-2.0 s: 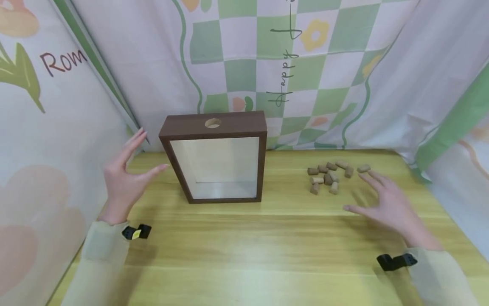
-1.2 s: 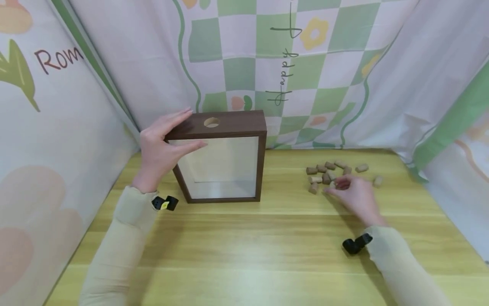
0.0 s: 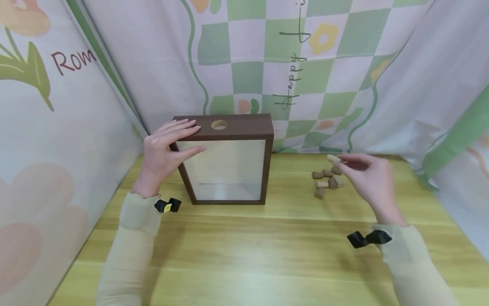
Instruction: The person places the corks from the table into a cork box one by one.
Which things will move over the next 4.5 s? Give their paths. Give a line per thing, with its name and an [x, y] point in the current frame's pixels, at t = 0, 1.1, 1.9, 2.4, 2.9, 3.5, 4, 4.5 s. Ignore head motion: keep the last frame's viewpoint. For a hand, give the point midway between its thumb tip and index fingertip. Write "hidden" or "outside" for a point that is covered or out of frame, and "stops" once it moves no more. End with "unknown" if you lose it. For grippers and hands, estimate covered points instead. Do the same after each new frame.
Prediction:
light tan cork: [334, 159] [236, 109] [229, 193] stops
right hand: [346, 160] [250, 107] [237, 111] [272, 114] [314, 123] [331, 154] [333, 175] [331, 184]

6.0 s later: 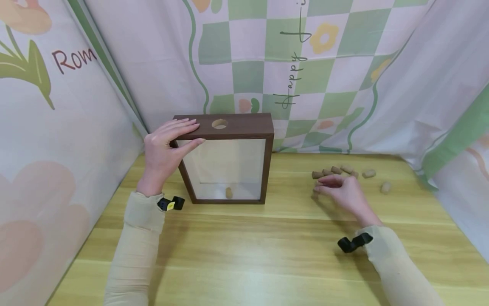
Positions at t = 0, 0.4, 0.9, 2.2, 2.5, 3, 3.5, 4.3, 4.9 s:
brown cork: [316, 192] [313, 174] [310, 139] [225, 113] [221, 113] [219, 124] [207, 190] stops
right hand: [327, 184] [324, 170] [322, 138] [238, 110] [231, 108] [229, 113] [234, 111] [294, 111] [327, 134]

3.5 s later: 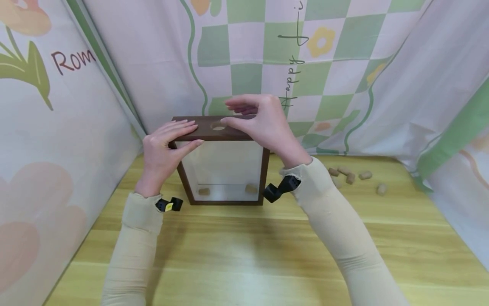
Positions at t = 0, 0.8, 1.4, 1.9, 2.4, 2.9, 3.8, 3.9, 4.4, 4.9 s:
pale beige cork: hidden hidden [335, 181] [335, 181] [335, 181] [335, 181] [335, 181] [335, 181] [335, 179] [330, 164]
right hand: [233, 112] [292, 113] [324, 136] [343, 153] [351, 171] [349, 180] [347, 181] [347, 181] [348, 179] [343, 165]

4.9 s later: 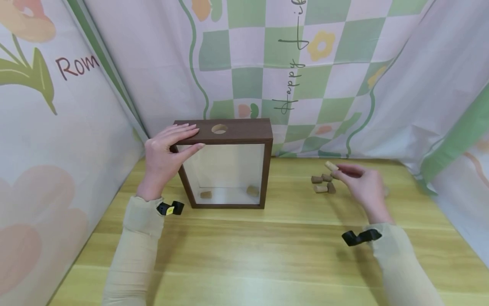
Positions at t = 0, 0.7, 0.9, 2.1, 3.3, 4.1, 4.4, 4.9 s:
pale beige cork: [332, 167] [304, 146] [298, 139] [241, 95] [206, 191] stops
right hand: [344, 168] [320, 148] [314, 143] [257, 96] [232, 115] [270, 114] [294, 114] [326, 119]

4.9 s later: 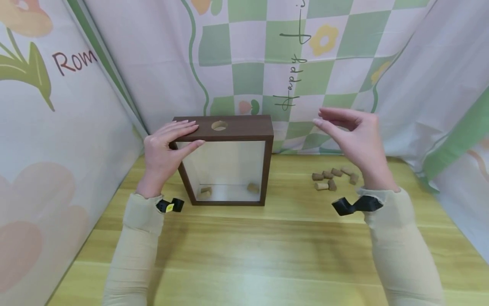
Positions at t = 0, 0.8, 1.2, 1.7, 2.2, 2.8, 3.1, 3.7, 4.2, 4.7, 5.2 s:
dark brown cork: [332, 184] [332, 184] [332, 184] [332, 184] [332, 183] [332, 184] [333, 184] [335, 183] [334, 178] [326, 171] [311, 162]
right hand: [328, 115] [352, 143] [349, 163] [345, 181] [341, 183] [342, 183] [343, 183] [345, 182] [345, 178] [337, 171] [323, 162]

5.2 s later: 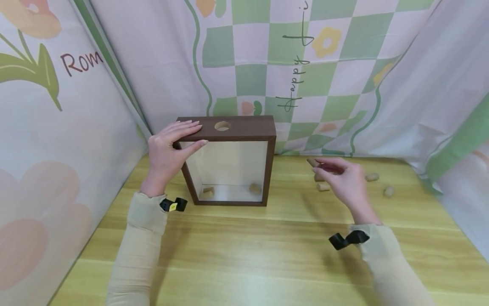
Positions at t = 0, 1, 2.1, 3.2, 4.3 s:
dark brown cork: [313, 162] [290, 116] [239, 109] [234, 193] [234, 193]
right hand: [325, 163] [306, 118] [252, 108] [237, 110] [290, 106]

